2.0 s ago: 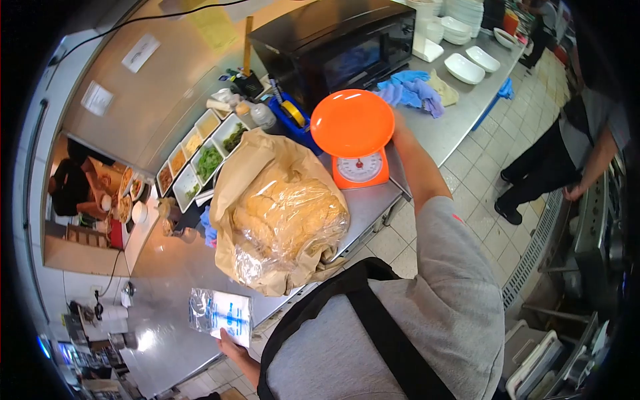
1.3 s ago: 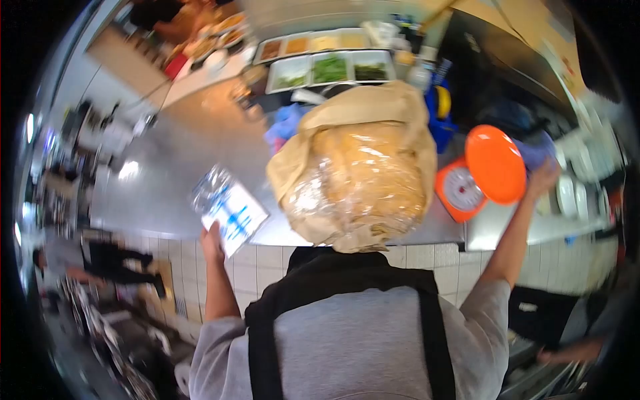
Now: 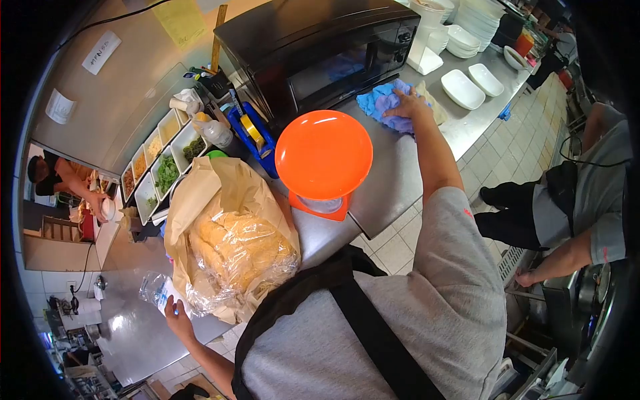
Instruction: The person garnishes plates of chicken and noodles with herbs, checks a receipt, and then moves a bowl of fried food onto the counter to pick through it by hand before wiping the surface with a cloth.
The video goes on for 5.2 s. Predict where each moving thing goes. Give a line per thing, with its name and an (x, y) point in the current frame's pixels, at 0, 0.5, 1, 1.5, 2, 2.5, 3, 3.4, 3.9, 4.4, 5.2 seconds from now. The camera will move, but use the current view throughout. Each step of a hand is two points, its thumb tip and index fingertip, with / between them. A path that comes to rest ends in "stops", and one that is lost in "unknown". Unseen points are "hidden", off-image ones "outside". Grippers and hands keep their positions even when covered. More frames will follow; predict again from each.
pack of plastic bags with blue print: (162, 293) (172, 303) stops
pale green cloth: (433, 104) (410, 158) (334, 269) (207, 352) (169, 326) stops
bright blue cloth: (378, 99) (401, 126) (338, 214) (248, 341) (242, 360) (254, 374) (240, 369) (237, 379) (241, 372) (222, 368) (202, 370)
lavender cloth: (398, 114) (429, 158) (400, 261) (292, 351) (273, 361) (313, 330) (239, 348) (203, 321) stops
left hand: (178, 303)/(171, 297) (173, 300)/(169, 294) (305, 330)/(271, 279) (188, 382)/(176, 370) (228, 377)/(218, 360) (240, 375)/(247, 374) (228, 384)/(232, 378) (218, 383)/(220, 378) (225, 377)/(230, 375) (201, 378)/(202, 374) (183, 379)/(185, 375)
right hand: (386, 119)/(399, 90) (426, 145)/(420, 131) (354, 263)/(353, 236) (239, 349)/(226, 326) (245, 370)/(234, 355) (303, 342)/(293, 333) (230, 369)/(211, 355) (212, 362)/(201, 356) (334, 246)/(336, 238) (319, 244)/(320, 236) (267, 293)/(269, 283)

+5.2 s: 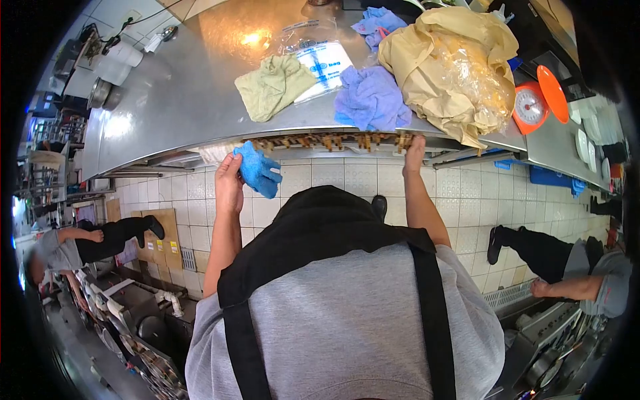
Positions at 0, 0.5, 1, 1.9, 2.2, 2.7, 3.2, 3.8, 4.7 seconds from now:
bright blue cloth: (258, 169) (278, 166) (336, 18) (359, 26) stops
lavender cloth: (372, 98) (372, 98) (418, 37) (331, 130) (347, 159) (311, 146) (308, 162) (304, 180) (336, 189)
blue and lavender cloth: (344, 117) (344, 117) (344, 117) (344, 117) (344, 117) (362, 97) (349, 149) (358, 148) (409, 185)
left hand: (238, 154)/(244, 151) (256, 146)/(264, 146) outside (314, 116)/(315, 118) (331, 145)/(335, 144) (305, 117)/(317, 123) (328, 127)/(338, 120) (317, 150)/(310, 148) (340, 183)/(358, 175)
right hand: (417, 136)/(414, 133) (380, 126)/(388, 121) (449, 15)/(441, 9) (362, 128)/(361, 114) (338, 128)/(339, 131) (382, 93)/(387, 86) (361, 110)/(358, 112) (386, 118)/(379, 120) (409, 170)/(407, 165)

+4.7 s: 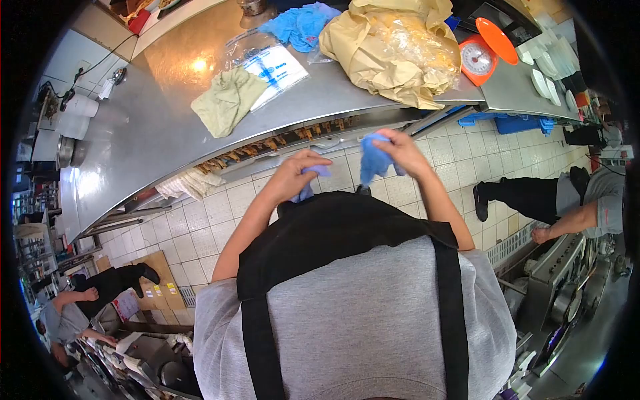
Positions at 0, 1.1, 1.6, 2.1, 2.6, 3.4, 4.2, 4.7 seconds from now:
lavender cloth: (310, 182) hidden hidden hidden hidden (374, 169) (441, 132) (412, 124)
blue and lavender cloth: (377, 157) (424, 138) (442, 121) (429, 125) (442, 111) stops
wooden clothespin: hidden (435, 109) (435, 133) (431, 115) hidden hidden hidden hidden
wooden clothespin: hidden hidden hidden hidden hidden (353, 126) (445, 135) (433, 117)
left hand: (311, 174)/(326, 161) (405, 138)/(411, 130) (431, 117)/(434, 112) (418, 108)/(413, 112) (409, 112)/(406, 111) (369, 164)/(373, 149) (435, 124)/(444, 120) (391, 94)/(403, 91)
right hand: (373, 144)/(371, 140) (439, 110)/(431, 111) (437, 139)/(433, 144) (432, 120)/(427, 124) (443, 102)/(438, 104) (357, 123)/(356, 119) (444, 142)/(437, 139) (435, 123)/(428, 123)

